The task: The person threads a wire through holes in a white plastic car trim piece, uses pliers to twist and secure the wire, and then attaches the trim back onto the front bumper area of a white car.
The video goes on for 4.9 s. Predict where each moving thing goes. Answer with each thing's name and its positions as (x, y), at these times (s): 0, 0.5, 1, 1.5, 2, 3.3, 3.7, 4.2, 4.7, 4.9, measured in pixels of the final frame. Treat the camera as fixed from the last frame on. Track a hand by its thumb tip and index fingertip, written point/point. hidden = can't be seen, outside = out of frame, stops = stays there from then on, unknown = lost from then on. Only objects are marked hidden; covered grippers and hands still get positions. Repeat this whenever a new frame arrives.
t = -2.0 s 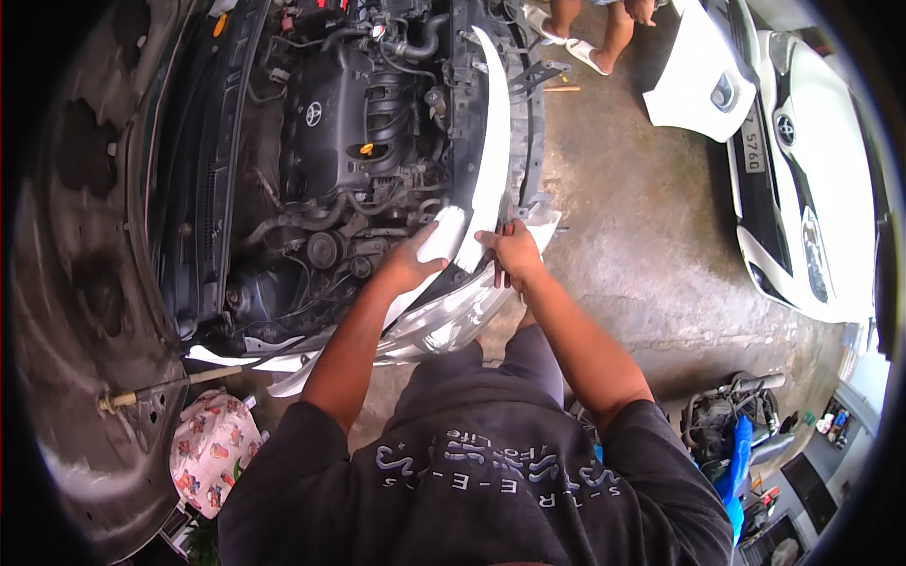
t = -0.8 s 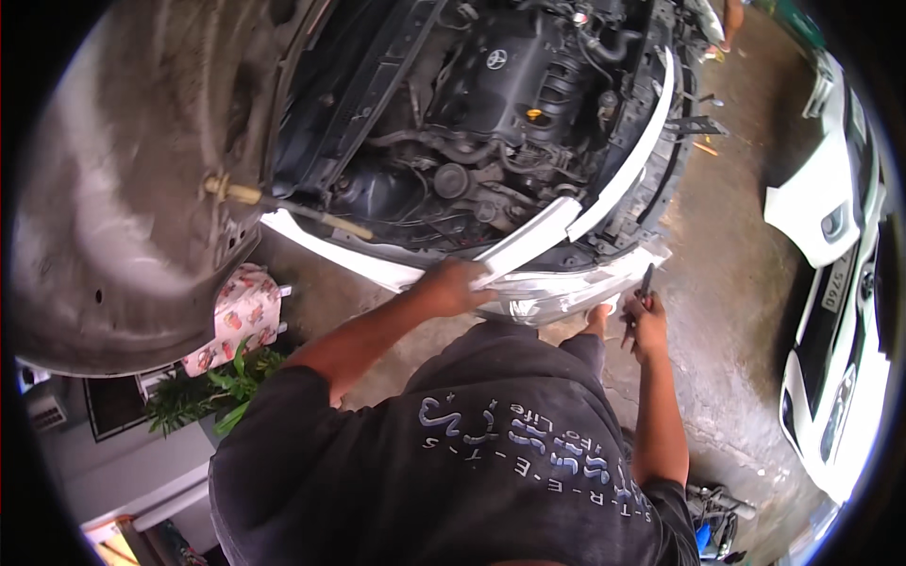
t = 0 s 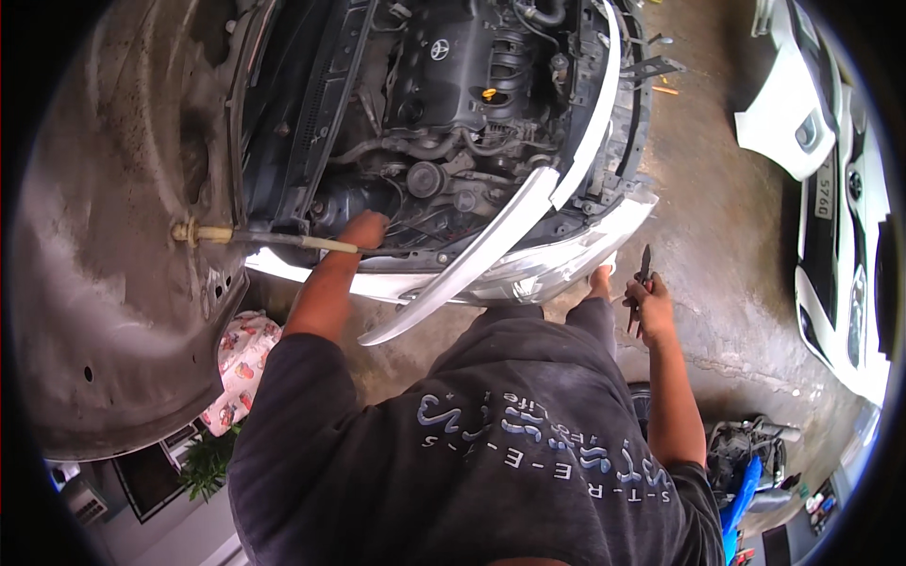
red-handled pliers: (641, 286) (630, 265) (580, 237) (616, 220) (593, 254) (630, 270) (631, 268) (629, 261) (629, 251) (633, 234)
left hand: (380, 228)/(380, 229) (343, 253)/(348, 249) (501, 267)/(504, 249) (579, 225)/(574, 204) (567, 249)/(561, 250) (533, 216)/(533, 215) (539, 205)/(538, 209) (541, 198)/(535, 195) (549, 206)/(539, 196) (547, 190)/(536, 186)
right hand: (631, 283)/(635, 285) (623, 274)/(623, 271) (602, 260)/(582, 236) (631, 245)/(624, 218) (611, 284)/(604, 258) (629, 281)/(614, 268) (629, 277)/(616, 265) (628, 271)/(615, 258) (629, 263)/(615, 247) (633, 262)/(622, 243)

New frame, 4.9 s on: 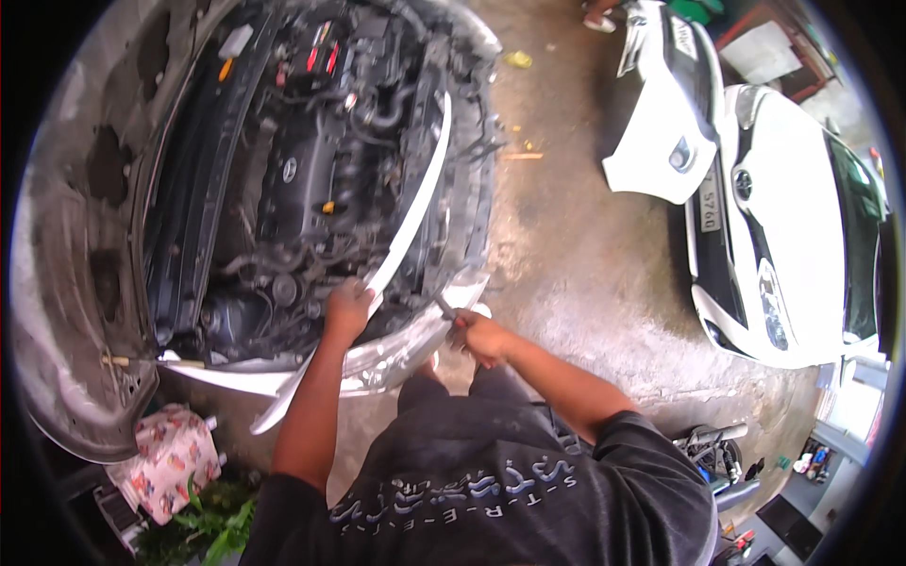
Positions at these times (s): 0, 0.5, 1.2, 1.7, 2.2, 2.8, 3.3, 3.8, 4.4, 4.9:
red-handled pliers: (454, 317) (445, 260) (473, 389) (530, 507) (580, 536) (641, 507) (638, 498) (629, 496) (622, 501) (627, 483)
curved white trim piece with hooked tip: (423, 198) (410, 223) (552, 403) (595, 470) (615, 526) (664, 504) (671, 501) (665, 498) (673, 490) (671, 484)
left hand: (371, 292)/(363, 288) (294, 284)/(290, 281) (285, 425)/(287, 401) (314, 497)/(306, 456) outside/(399, 554) (507, 544)/(510, 519) (510, 530)/(517, 506) (507, 533)/(511, 511) (508, 530)/(508, 511) (499, 527)/(500, 499)
right hand: (456, 342)/(447, 326) (439, 285)/(451, 269) (463, 415)/(510, 396) (511, 522)/(562, 514) (567, 553)/(614, 540) (636, 525)/(667, 509) (636, 515)/(665, 497) (630, 512)/(660, 490) (626, 512)/(654, 490) (628, 500)/(658, 479)

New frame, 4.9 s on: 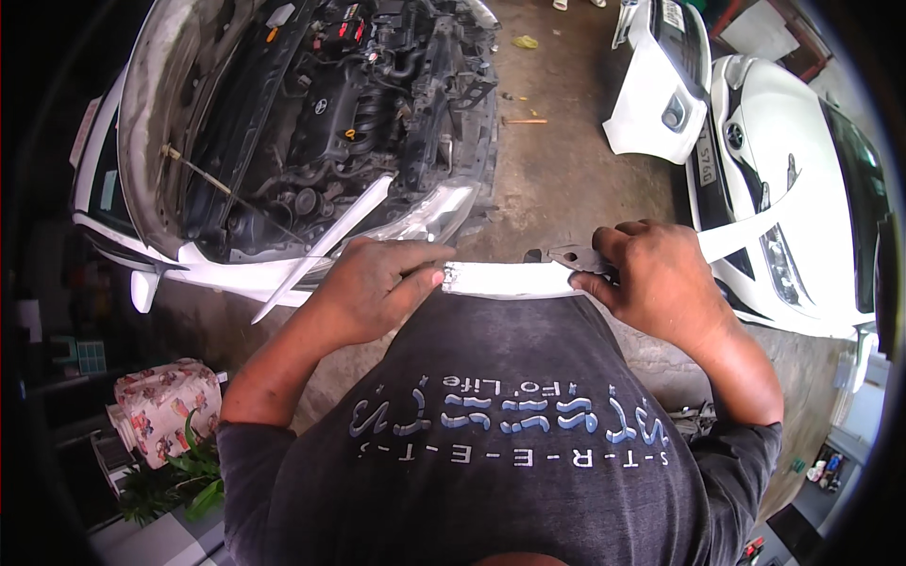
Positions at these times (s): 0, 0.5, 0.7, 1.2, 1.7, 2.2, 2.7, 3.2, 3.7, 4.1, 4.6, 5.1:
red-handled pliers: (583, 259) (579, 245) (578, 242) (576, 242) (573, 253) (572, 250) (577, 243) (579, 235) (602, 229) (623, 224) (618, 207) (598, 178)
curved white trim piece with hooked tip: (637, 263) (633, 245) (632, 241) (632, 238) (644, 235) (679, 207) (683, 192) (679, 175) (696, 178) (677, 218) (645, 214) (591, 203)
thin metal wire: hidden hidden hidden hidden hidden hidden hidden (349, 178) hidden hidden hidden (406, 45)
left hand: (436, 275)/(444, 255) (438, 266)/(445, 249) (438, 264)/(445, 247) (433, 268)/(440, 252) (438, 285)/(442, 280) (447, 295)/(447, 281) (460, 284)/(457, 275) (467, 289)/(459, 277) (487, 271)/(475, 273) (504, 272)/(492, 266) (507, 258)/(497, 254) (505, 174)/(460, 135)
right hand: (589, 281)/(621, 263) (587, 266)/(619, 248) (586, 263)/(618, 242) (585, 262)/(613, 239) (585, 268)/(609, 245) (585, 268)/(605, 239) (591, 259)/(612, 233) (595, 247)/(612, 220) (617, 241)/(633, 214) (622, 248)/(642, 219) (616, 231)/(635, 204) (582, 199)/(603, 187)

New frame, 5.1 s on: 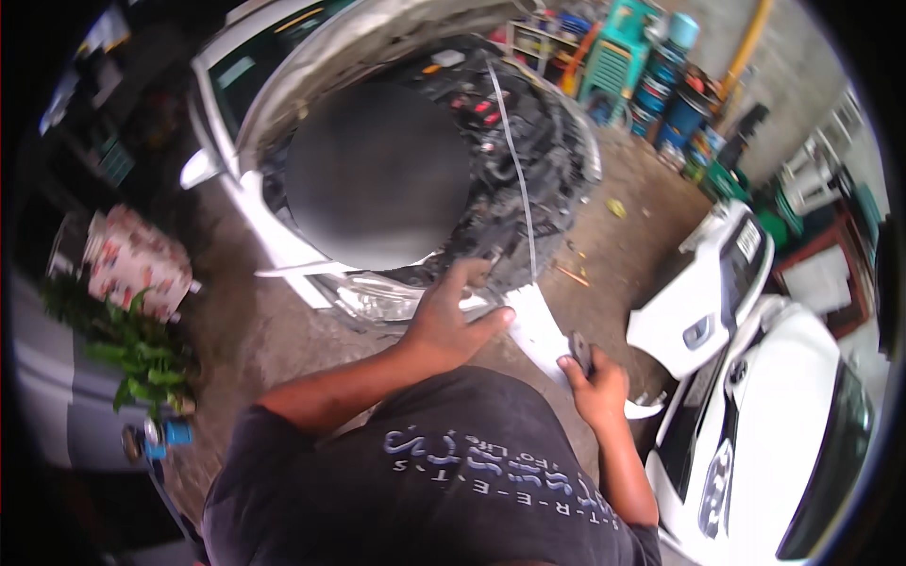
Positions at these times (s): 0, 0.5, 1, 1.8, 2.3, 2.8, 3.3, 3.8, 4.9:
red-handled pliers: (583, 355) (569, 343) (630, 355) (532, 337) (496, 296) (490, 291) (496, 276) (499, 262) (495, 253)
curved white trim piece with hooked tip: (566, 371) (541, 343) (468, 324) (419, 323) (398, 304) (389, 293) (396, 277) (400, 262) (397, 257)
thin metal wire: (518, 170) (653, 190) (650, 334) (579, 261) (551, 240) (533, 229) (537, 212) (538, 202) (537, 202)
left hand: (511, 311)/(501, 266) (561, 269)/(552, 262) (556, 324)/(550, 292) (509, 296)/(498, 295) (479, 274)/(473, 268) (468, 264)/(463, 258) (477, 243)/(472, 242) (480, 234)/(470, 231) (476, 222)/(461, 223)
right hand: (560, 363)/(584, 365) (553, 346)/(561, 349) (627, 332)/(623, 322) (533, 361)/(530, 338) (490, 319)/(501, 290) (473, 303)/(480, 299) (481, 292)/(486, 283) (485, 280)/(496, 254) (485, 267)/(493, 253)

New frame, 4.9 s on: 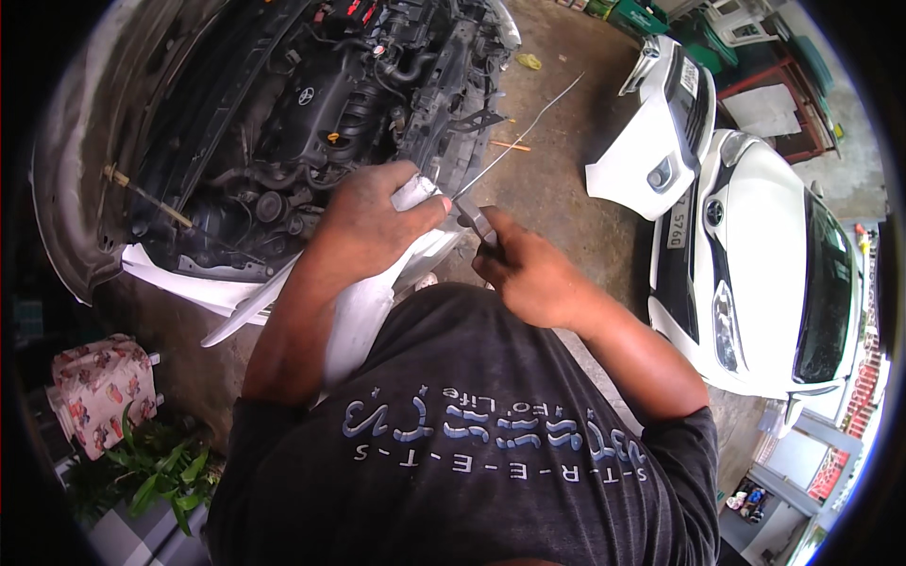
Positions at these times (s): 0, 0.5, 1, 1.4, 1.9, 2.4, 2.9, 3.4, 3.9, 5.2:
red-handled pliers: (483, 229) (475, 221) (475, 221) (477, 219) (445, 213) (467, 203) (411, 222) (416, 223) (421, 214) (479, 107)
curved white trim piece with hooked tip: (360, 308) (362, 299) (366, 287) (351, 274) (357, 274) (333, 288) (338, 366) (346, 369) (301, 327) (581, 140)
tapered white trim piece: (265, 296) (265, 296) (265, 296) (265, 296) (265, 296) (265, 296) (265, 296) (265, 296) (265, 296) (306, 232)
thin metal wire: (520, 137) (523, 139) (504, 144) (489, 96) (487, 83) (443, 128) (450, 189) (451, 181) (373, 128) (401, 103)
left hand: (442, 203)/(415, 206) (445, 199)/(425, 200) (456, 196)/(423, 205) (381, 148)/(386, 177) (370, 139)/(389, 175) (382, 175)/(375, 195) (393, 264)/(385, 268) (400, 271)/(384, 275) (344, 193)/(330, 206) (417, 156)/(397, 159)
right hand: (483, 260)/(477, 226) (467, 249)/(470, 227) (465, 246)/(467, 234) (490, 250)/(480, 222) (481, 257)/(446, 232) (469, 236)/(462, 197) (410, 249)/(416, 234) (410, 248)/(426, 225) (401, 226)/(403, 225) (484, 122)/(472, 116)

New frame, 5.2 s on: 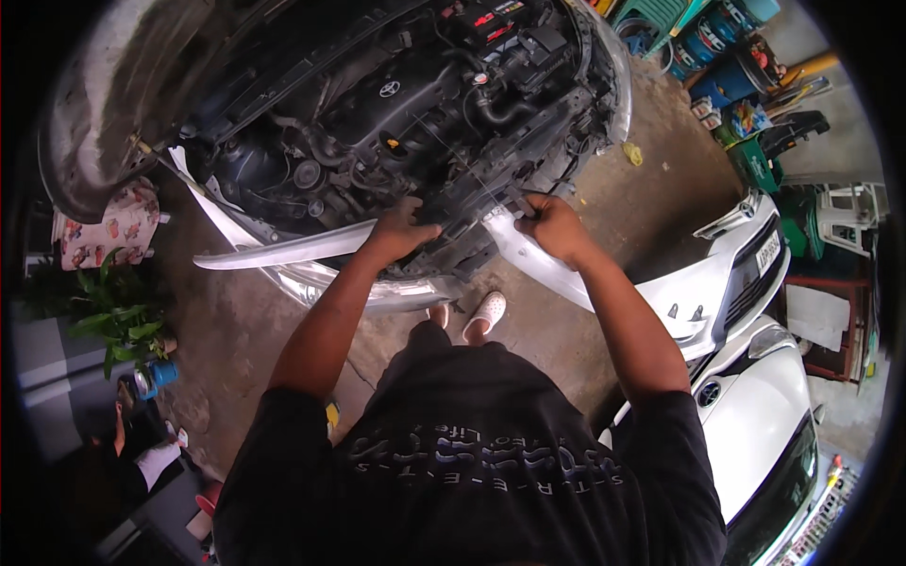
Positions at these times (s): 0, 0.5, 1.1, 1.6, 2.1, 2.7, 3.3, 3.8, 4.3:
red-handled pliers: (525, 207) (473, 224) (437, 243) (432, 255) (444, 267) (448, 260) stops
curved white trim piece with hooked tip: (602, 296) (542, 259) (505, 237) (498, 231) (514, 223) (524, 220) (530, 213) (535, 215) (535, 220)
tapered white trim piece: (300, 249) (294, 257) (324, 291) (328, 296) (332, 307) stops
thin metal wire: (453, 163) (397, 209) (372, 246) (408, 220) (414, 219) (423, 218) (425, 208) stops
left hand: (441, 222)/(430, 208) (366, 263)/(353, 234) (391, 305)/(388, 259) (395, 315)/(400, 259) (399, 334)/(419, 282) (400, 328)/(419, 273) stops
right hand: (520, 226)/(514, 211) (471, 238)/(471, 230) (439, 259)/(439, 248) (438, 268)/(439, 260) (449, 279)/(454, 274) (450, 274)/(455, 269) (450, 268)/(454, 255) (453, 267)/(459, 257) (454, 273)/(460, 264)

